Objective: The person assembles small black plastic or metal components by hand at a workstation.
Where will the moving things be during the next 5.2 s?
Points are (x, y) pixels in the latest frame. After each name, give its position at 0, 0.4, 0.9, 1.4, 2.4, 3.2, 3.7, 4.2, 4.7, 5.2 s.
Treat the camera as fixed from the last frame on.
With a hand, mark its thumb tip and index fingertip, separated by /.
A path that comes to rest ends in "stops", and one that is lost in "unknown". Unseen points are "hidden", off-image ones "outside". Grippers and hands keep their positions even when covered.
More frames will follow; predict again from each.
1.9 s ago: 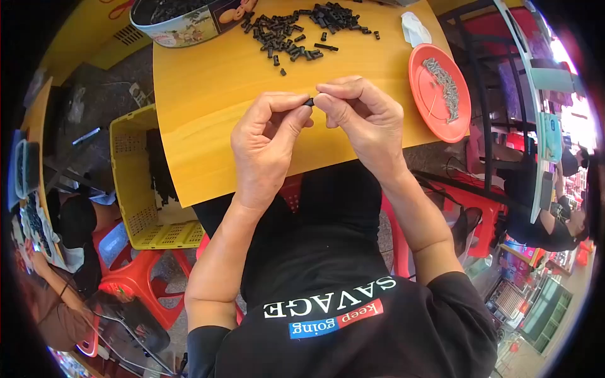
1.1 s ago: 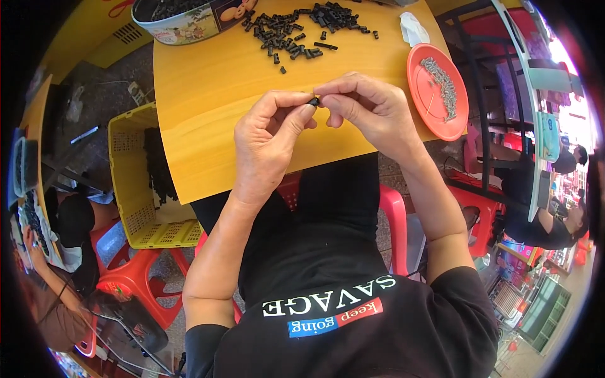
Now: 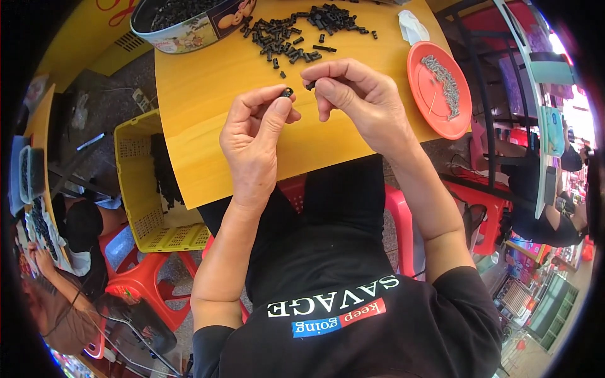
black plastic tube: (286, 93) (297, 100) (302, 102) (301, 99) (333, 140) (350, 165) (353, 177) (340, 173) (310, 159) (154, 163)
small black plastic cap: (310, 85) (305, 95) (304, 99) (310, 94) (342, 141) (356, 164) (366, 174) (347, 171) hidden hidden
left hand: (280, 102)/(279, 88) (297, 109)/(294, 93) (301, 110)/(300, 100) (296, 106)/(296, 96) (326, 149)/(325, 133) (343, 175)/(350, 160) (344, 188)/(349, 168) (336, 181)/(338, 166) (311, 168)/(314, 151) (153, 170)/(147, 159)
right hand: (319, 83)/(306, 77) (316, 88)/(303, 86) (313, 95)/(317, 95) (319, 83)/(313, 97) (359, 146)/(366, 139) (376, 172)/(373, 158) (395, 165)/(339, 183) (368, 161)/(341, 186) (332, 146)/(308, 165) (361, 31)/(360, 28)

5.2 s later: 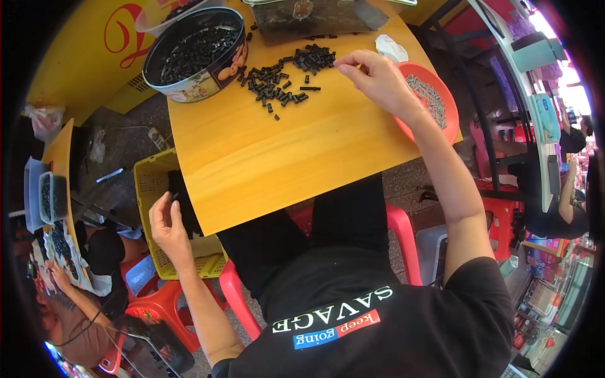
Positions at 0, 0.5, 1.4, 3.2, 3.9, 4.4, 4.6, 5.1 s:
black plastic tube: hidden hidden (307, 134) (319, 147) (320, 147) (324, 150) (326, 149) (309, 146)
small metal spring: hidden hidden hidden hidden hidden (359, 139) (332, 146) (311, 144)
left hand: (173, 203)/(168, 193) (196, 180)/(188, 166) (304, 143)/(303, 127) (317, 154)/(318, 141) (317, 155)/(320, 143) (321, 156)/(323, 142) (325, 158)/(326, 144) (307, 155)/(304, 142)
right hand: (340, 67)/(340, 63) (306, 70)/(311, 67) (319, 134)/(308, 134) (410, 112)/(409, 107) (406, 98)/(409, 92) (371, 136)/(365, 132) (343, 146)/(339, 143) (324, 150)/(321, 141)

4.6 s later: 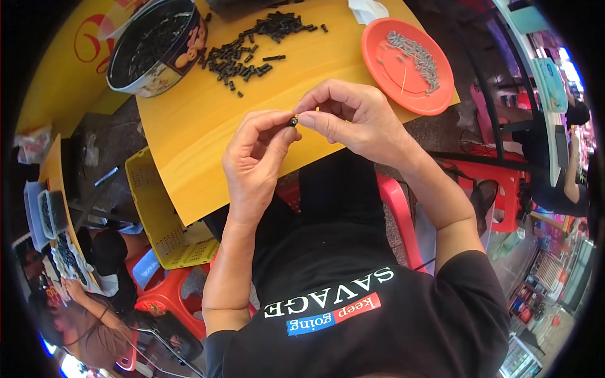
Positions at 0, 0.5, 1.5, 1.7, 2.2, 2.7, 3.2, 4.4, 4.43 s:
black plastic tube: (292, 122) (272, 121) (253, 123) (254, 123) (255, 125) (256, 121) (268, 123) (274, 127) (274, 127)
small metal spring: (296, 118) (271, 119) (256, 121) (255, 121) (257, 123) (257, 119) hidden hidden hidden
small black plastic cap: hidden hidden (270, 77) (272, 81) (274, 80) (272, 96) (270, 117) (278, 125) (278, 125)
left hand: (292, 132)/(291, 116) (271, 131)/(267, 117) (253, 131)/(249, 116) (253, 132)/(250, 118) (255, 134)/(253, 119) (256, 130)/(253, 116) (266, 132)/(261, 117) (267, 130)/(272, 120) (266, 132)/(273, 123)
right hand: (308, 117)/(305, 113) (286, 124)/(282, 114) (282, 78)/(285, 71) (284, 79)/(287, 73) (285, 82)/(276, 75) (280, 80)/(278, 72) (277, 113)/(266, 104) (291, 118)/(285, 112) (292, 121)/(285, 116)

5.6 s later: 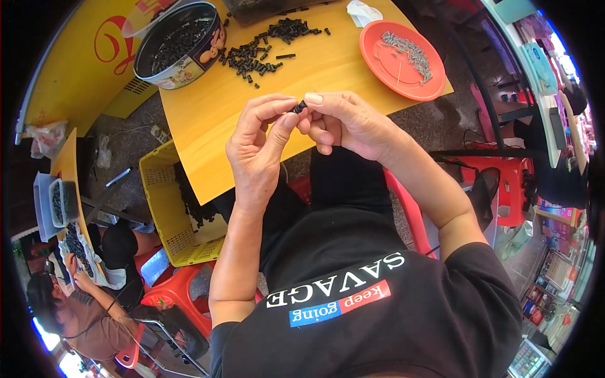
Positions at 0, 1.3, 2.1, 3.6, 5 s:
black plastic tube: (296, 110) hidden (294, 114) (329, 136) (299, 119)
small black plastic cap: (302, 105) hidden (304, 109) (333, 134) (307, 112)
left hand: (294, 117)/(293, 104) (296, 135)/(302, 121) (299, 119)/(299, 105) (325, 140)/(328, 128) (299, 127)/(293, 115)
right hand: (312, 93)/(299, 118) (303, 129)/(302, 129) (311, 90)/(291, 135) (348, 117)/(323, 155) (300, 123)/(313, 110)

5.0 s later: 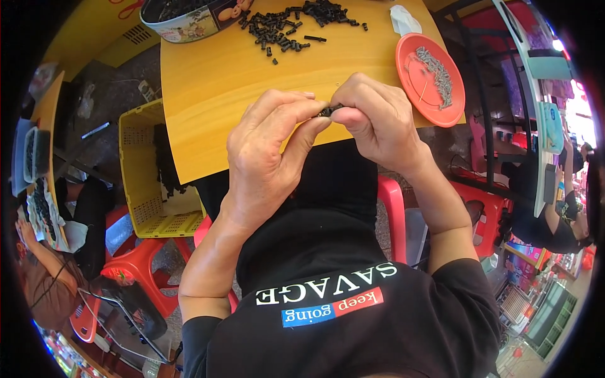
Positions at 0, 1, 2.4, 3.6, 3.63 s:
black plastic tube: (324, 112) (349, 147) hidden hidden hidden
left hand: (320, 121)/(319, 107) (350, 154)/(356, 140) (252, 108)/(253, 90) (282, 113)/(284, 97) (282, 113)/(284, 97)
right hand: (325, 118)/(340, 107) (364, 135)/(318, 135) (308, 28)/(305, 22) (325, 21)/(323, 15) (333, 20)/(331, 14)

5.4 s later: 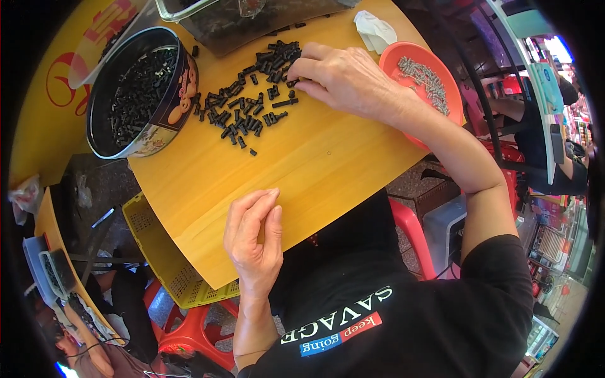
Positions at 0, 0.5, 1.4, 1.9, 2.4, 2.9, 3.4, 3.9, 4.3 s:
black plastic tube: (291, 83) (292, 100) (281, 206) (278, 200) (280, 200) (279, 200) (280, 200) (284, 208) (285, 207)
small metal spring: hidden hidden hidden hidden hidden (388, 83) (284, 198) hidden hidden
right hand: (302, 83)/(300, 72) (305, 104)/(304, 93) (341, 163)/(338, 160) (434, 74)/(431, 72) (402, 79)/(401, 73) (396, 89)/(397, 81) (293, 200)/(288, 192) (285, 181)/(289, 172) (298, 87)/(297, 75)

